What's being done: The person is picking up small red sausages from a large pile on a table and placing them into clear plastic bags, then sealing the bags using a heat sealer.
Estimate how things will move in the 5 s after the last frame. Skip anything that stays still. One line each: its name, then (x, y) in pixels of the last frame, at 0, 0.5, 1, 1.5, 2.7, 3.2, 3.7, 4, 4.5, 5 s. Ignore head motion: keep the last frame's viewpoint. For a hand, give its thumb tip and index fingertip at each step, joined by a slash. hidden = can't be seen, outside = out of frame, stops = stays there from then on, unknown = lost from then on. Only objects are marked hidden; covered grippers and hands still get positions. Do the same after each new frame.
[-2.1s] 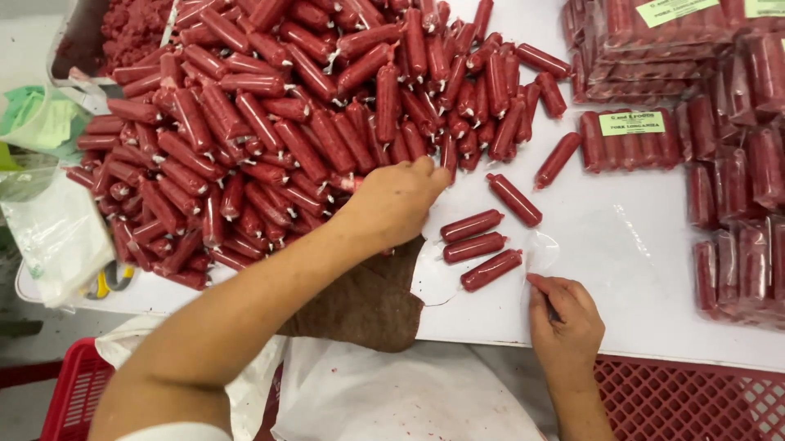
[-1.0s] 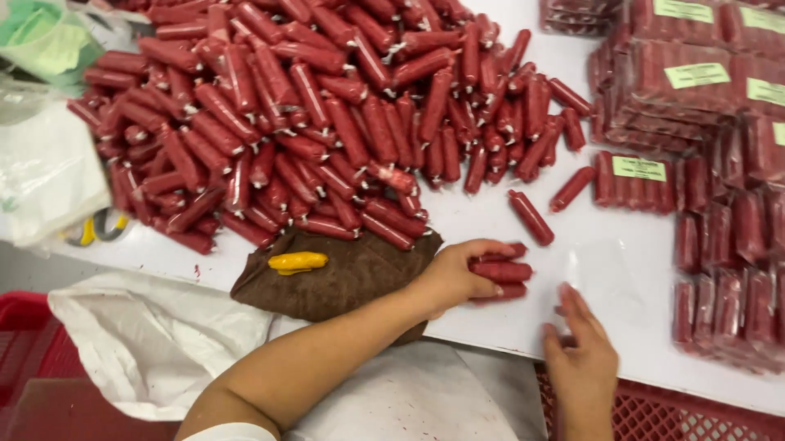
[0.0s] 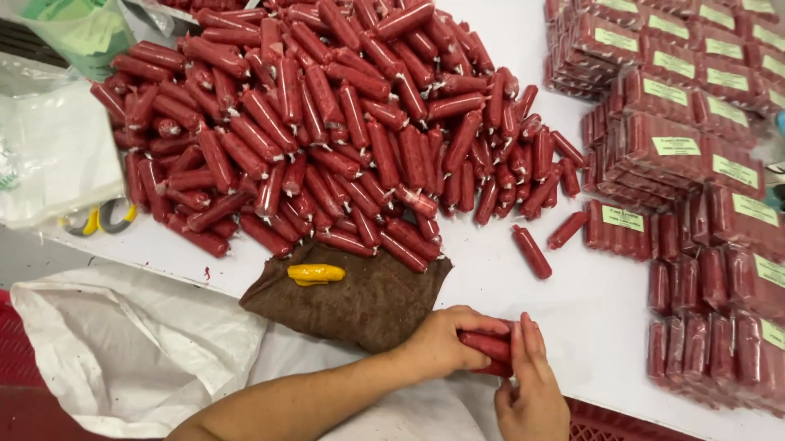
clear plastic bag: (564, 337) (558, 335) (524, 332) (515, 322) (506, 317) (505, 325) (498, 323) (496, 322) (510, 320) (514, 323)
bunch of red sausages: (493, 347) (481, 343) (535, 335) (532, 326) (515, 323) (515, 327) (515, 327) (515, 327) (524, 322) (543, 323)
red sausage: (462, 140) (462, 140) (462, 140) (462, 140) (462, 140) (462, 140) (466, 150) (479, 225) (486, 328) (489, 329)
left hand: (485, 367)/(507, 328) (483, 360)/(514, 314) (498, 351)/(533, 308) (509, 349)/(520, 322) (482, 338)/(501, 330) (468, 337)/(502, 330) (485, 166)/(490, 118) (474, 219)/(472, 226) (472, 333)/(489, 320) (465, 332)/(451, 327)
right hand: (513, 389)/(516, 323) (484, 376)/(500, 309) (483, 384)/(481, 319) (566, 345)/(573, 329) (546, 335)/(566, 311) (530, 247)/(542, 217) (548, 318)/(555, 298) (548, 323)/(553, 301) (574, 337)/(566, 299) (602, 324)/(579, 284)

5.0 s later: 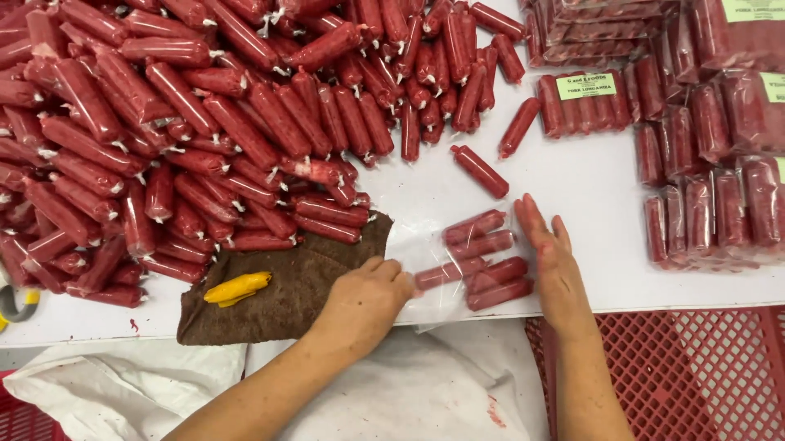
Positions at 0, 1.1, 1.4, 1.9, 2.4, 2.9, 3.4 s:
clear plastic bag: (466, 263) (508, 252) (509, 258) (512, 263) (521, 256) (521, 254) (495, 255)
bunch of red sausages: (488, 260) (519, 244) (517, 245) (518, 250) (526, 241) (537, 250) (518, 257)
red sausage: (449, 273) (520, 241) (519, 243) (518, 249) (523, 237) (533, 246) (513, 257)
left hand: (414, 291)/(397, 291) (441, 282)/(439, 285) (446, 312)/(440, 320) (477, 299)/(505, 269) (530, 289)/(526, 263) (491, 252)/(509, 243) (462, 262)/(459, 241)
right hand: (550, 243)/(523, 198) (471, 278)/(468, 240) (483, 261)/(479, 251) (518, 335)/(520, 327) (517, 337)/(517, 330) (487, 339)/(489, 314) (525, 286)/(541, 244)

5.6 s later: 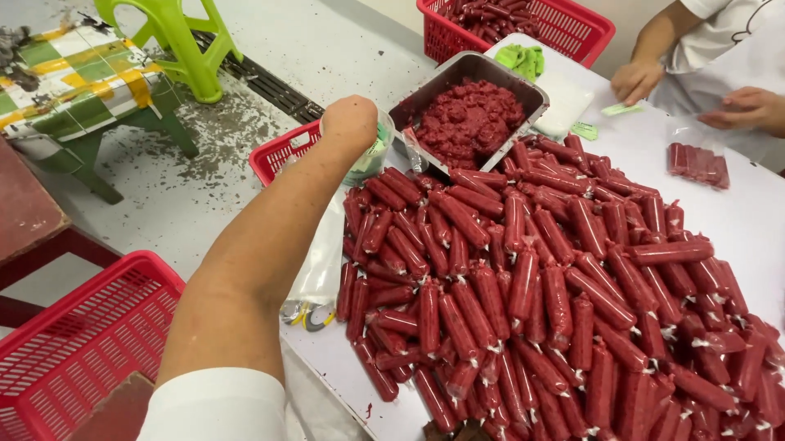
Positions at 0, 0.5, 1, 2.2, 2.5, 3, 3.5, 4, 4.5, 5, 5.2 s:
left hand: (364, 129)/(360, 129) (355, 116)/(348, 118) outside/(687, 430) outside outside outside outside outside outside outside outside

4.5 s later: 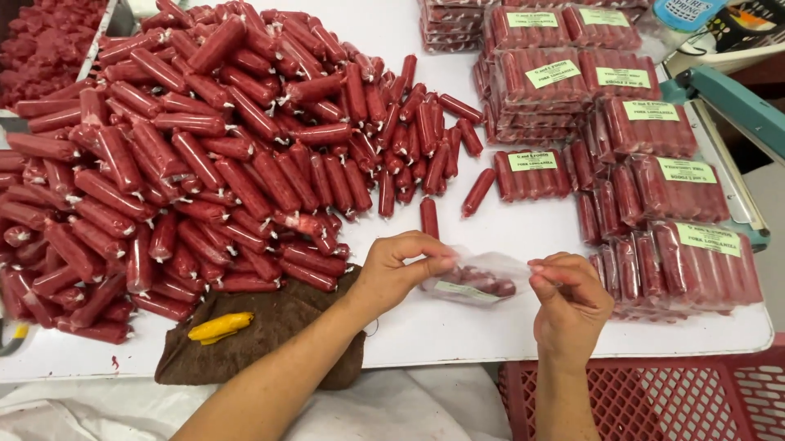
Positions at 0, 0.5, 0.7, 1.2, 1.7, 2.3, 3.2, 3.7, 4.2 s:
clear plastic bag: (478, 279) (488, 289) (486, 299) (466, 333) (486, 324) (499, 237) (546, 164) hidden hidden
bunch of red sausages: (472, 285) (484, 291) (484, 301) (462, 335) (481, 326) (499, 239) (547, 167) hidden hidden
light green paper label: (464, 292) hidden hidden hidden hidden (509, 226) (550, 155) hidden hidden
left hand: (451, 267)/(452, 257) (443, 280)/(452, 268) (439, 279)/(448, 270) (430, 328)/(436, 306) (449, 330)/(477, 313) (496, 231)/(495, 221) (537, 188)/(546, 174) (152, 312)/(162, 294) outside
right hand: (533, 277)/(545, 275) (549, 305)/(556, 300) (621, 320)/(621, 308) (507, 347)/(521, 340) (507, 318)/(563, 263) (540, 284)/(586, 252) (543, 287)/(554, 266) unknown

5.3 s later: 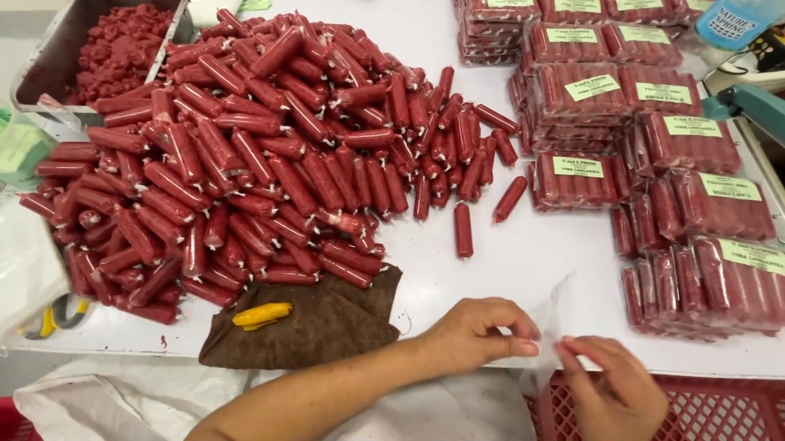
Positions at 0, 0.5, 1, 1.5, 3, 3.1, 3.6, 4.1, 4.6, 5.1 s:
red sausage: (462, 230) (456, 220) hidden hidden (478, 295) (478, 295) (478, 295) (478, 295) (478, 295) hidden
red sausage: (509, 198) (509, 198) (521, 190) (442, 245) (484, 276) (484, 276) (484, 276) (484, 276) (484, 276) hidden
clear plastic bag: (548, 333) (552, 316) (548, 315) (536, 294) (549, 284) (547, 284) (555, 278) (554, 281) (553, 283) (550, 290)
red sausage: hidden hidden hidden hidden (486, 234) (478, 272) (472, 275) (472, 275) (472, 275) hidden
bunch of red sausages: hidden hidden hidden hidden hidden hidden (468, 290) (468, 290) (468, 290) (480, 276)
red sausage: hidden hidden hidden (510, 164) (510, 164) (510, 164) (489, 199) (468, 217) stops
left hand: (532, 351)/(528, 342) (449, 244)/(465, 213) (512, 200)/(535, 161) (453, 257)/(453, 220) (496, 230)/(493, 228) (479, 275)/(481, 266) (486, 196)/(479, 183) (474, 189)/(478, 170) (469, 155)/(483, 141) (471, 305)/(495, 293)
right hand: (559, 346)/(568, 342) (518, 348)/(510, 327) (506, 336)/(509, 325) (529, 345)/(507, 324) (529, 337)/(516, 319) (529, 343)/(514, 321) (525, 328)/(514, 311) (520, 330)/(512, 313) (522, 332)/(512, 315) (518, 345)/(506, 314)

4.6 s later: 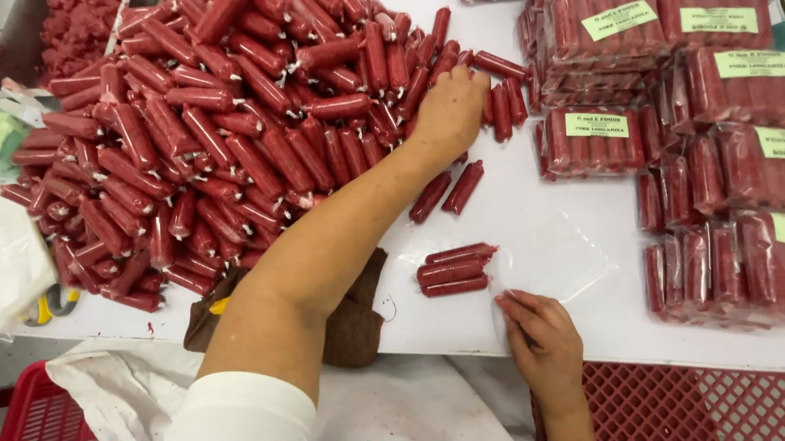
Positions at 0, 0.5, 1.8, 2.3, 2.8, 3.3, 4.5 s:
clear plastic bag: (549, 263) (546, 272) (504, 280) (492, 292) (476, 279) (448, 287) (438, 283)
bunch of red sausages: (455, 271) (468, 255) (457, 314) (447, 315) (499, 285) (475, 277) (462, 274)
left hand: (458, 114)/(475, 95) (454, 288)/(481, 276) (451, 345)/(467, 279) (441, 336)/(458, 301) (480, 291)/(501, 269) (452, 312)/(451, 253) (384, 225)/(408, 216)
right hand: (511, 317)/(501, 299) (506, 332)/(495, 298) (488, 350)/(465, 282) (455, 340)/(450, 276) (436, 346)/(409, 290) (511, 289)/(525, 265) (490, 280)/(489, 244)

